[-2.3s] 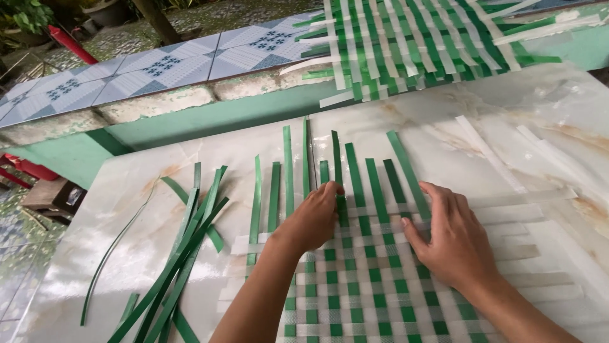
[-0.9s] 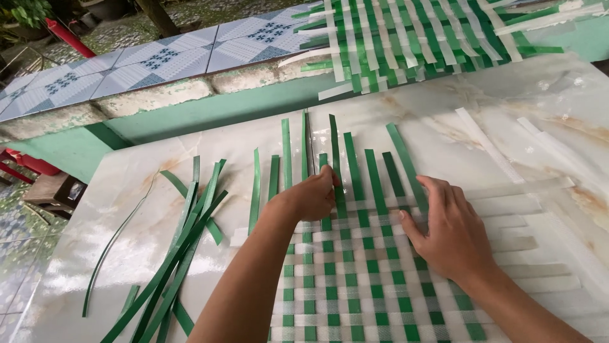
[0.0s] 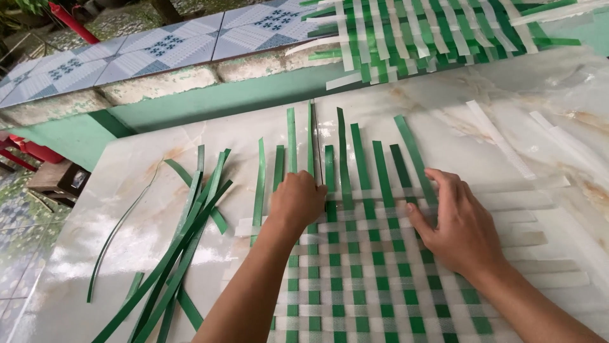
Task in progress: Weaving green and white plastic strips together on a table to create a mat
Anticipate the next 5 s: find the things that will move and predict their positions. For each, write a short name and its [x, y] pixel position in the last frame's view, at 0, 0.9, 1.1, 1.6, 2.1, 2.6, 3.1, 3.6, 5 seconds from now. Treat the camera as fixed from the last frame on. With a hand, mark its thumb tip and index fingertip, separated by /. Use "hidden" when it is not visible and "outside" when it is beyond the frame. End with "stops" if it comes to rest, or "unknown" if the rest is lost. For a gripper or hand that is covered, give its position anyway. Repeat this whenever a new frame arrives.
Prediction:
left hand: [320, 188]/[310, 204] [315, 202]/[303, 195] [322, 198]/[305, 196] [316, 192]/[304, 197] [299, 207]/[309, 192] [300, 207]/[309, 197] [297, 206]/[307, 191] [298, 209]/[303, 194] [294, 199]/[301, 191]

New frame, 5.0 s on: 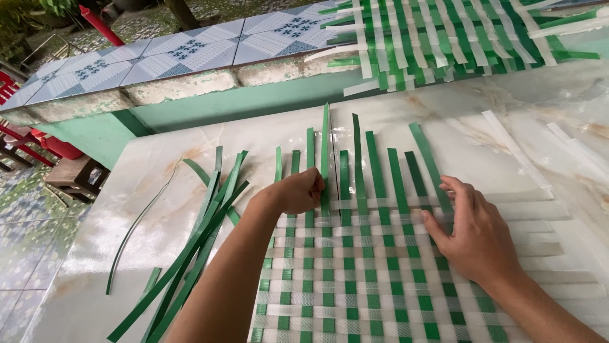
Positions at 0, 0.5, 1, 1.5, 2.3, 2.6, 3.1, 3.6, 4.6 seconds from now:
left hand: [311, 201]/[319, 194] [309, 196]/[316, 190] [309, 207]/[316, 209] [317, 216]/[317, 207] [310, 208]/[316, 199] [310, 203]/[314, 197] [309, 196]/[314, 196] [307, 198]/[313, 197] [333, 238]/[320, 209]

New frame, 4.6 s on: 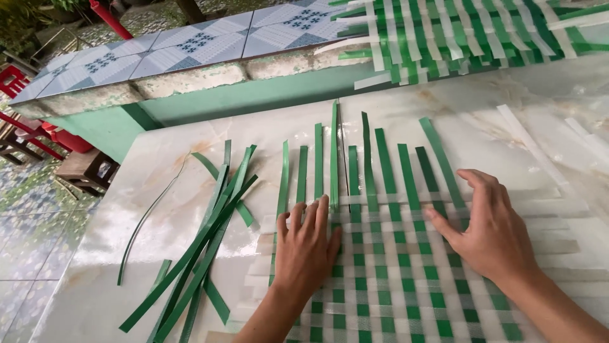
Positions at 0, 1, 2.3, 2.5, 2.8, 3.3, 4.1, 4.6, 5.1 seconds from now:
left hand: [340, 230]/[326, 201] [347, 230]/[327, 201] [316, 211]/[300, 198] [306, 210]/[299, 200] [326, 211]/[303, 201] [301, 208]/[300, 199] [290, 210]/[296, 203] [290, 214]/[294, 202] [291, 221]/[301, 201]

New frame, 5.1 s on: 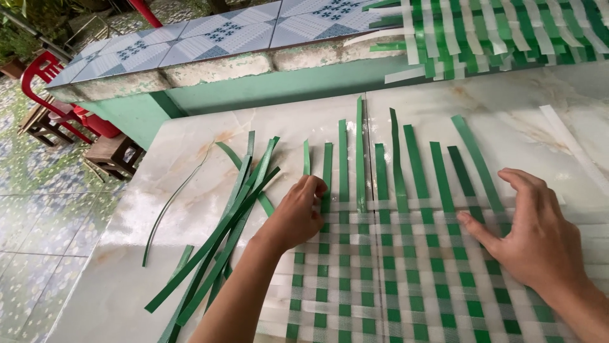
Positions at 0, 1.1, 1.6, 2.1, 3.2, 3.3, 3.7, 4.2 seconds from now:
translucent white plastic strip: [459, 202] [457, 202] [455, 203] [452, 203] [445, 205] stops
left hand: [315, 216]/[326, 196] [314, 192]/[315, 181] [305, 186]/[308, 179] [294, 177]/[299, 182] [294, 284]/[302, 240] [293, 282]/[301, 243] [298, 283]/[304, 244] [300, 283]/[307, 247]

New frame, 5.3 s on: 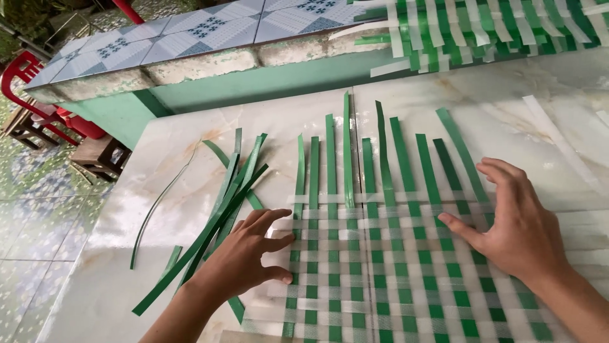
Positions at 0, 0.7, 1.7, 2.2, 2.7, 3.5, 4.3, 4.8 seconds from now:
translucent white plastic strip: [432, 196] [432, 196] [432, 196] [432, 196] [432, 196] [432, 196] [437, 198] [412, 197]
left hand: [291, 280]/[298, 242] [291, 279]/[298, 241] [294, 286]/[287, 183] [297, 283]/[287, 181] [295, 285]/[289, 185] [295, 285]/[293, 185] [369, 248]/[338, 181] [391, 237]/[348, 182]
right hand: [447, 221]/[484, 165] [450, 216]/[497, 162] [448, 225]/[486, 163] [449, 227]/[484, 164] [449, 225]/[483, 164] [448, 214]/[497, 167] [469, 197]/[504, 166] [392, 232]/[398, 184]

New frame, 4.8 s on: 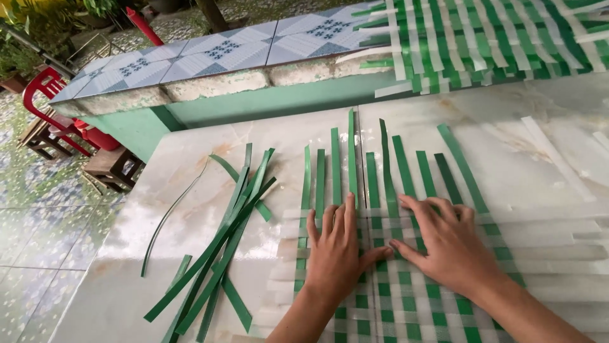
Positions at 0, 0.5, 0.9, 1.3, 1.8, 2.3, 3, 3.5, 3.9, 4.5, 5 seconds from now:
translucent white plastic strip: [411, 212] [407, 214] [405, 214] [403, 212] [434, 211] stops
left hand: [391, 251]/[350, 197] [392, 245]/[353, 202] [373, 231]/[354, 208] [373, 232]/[353, 206] [382, 237]/[358, 212] [383, 241]/[366, 212] [383, 242]/[365, 212] [382, 243]/[366, 214] [383, 244]/[367, 214] [382, 243]/[367, 217] [362, 329]/[346, 275]
right hand: [393, 246]/[398, 200] [394, 247]/[399, 204] [392, 250]/[397, 203] [390, 250]/[399, 207] [501, 204]/[495, 187] [547, 261]/[548, 248] [532, 268]/[529, 250] [501, 266]/[499, 229] [493, 263]/[486, 196] [494, 272]/[482, 208] outside/[479, 302]

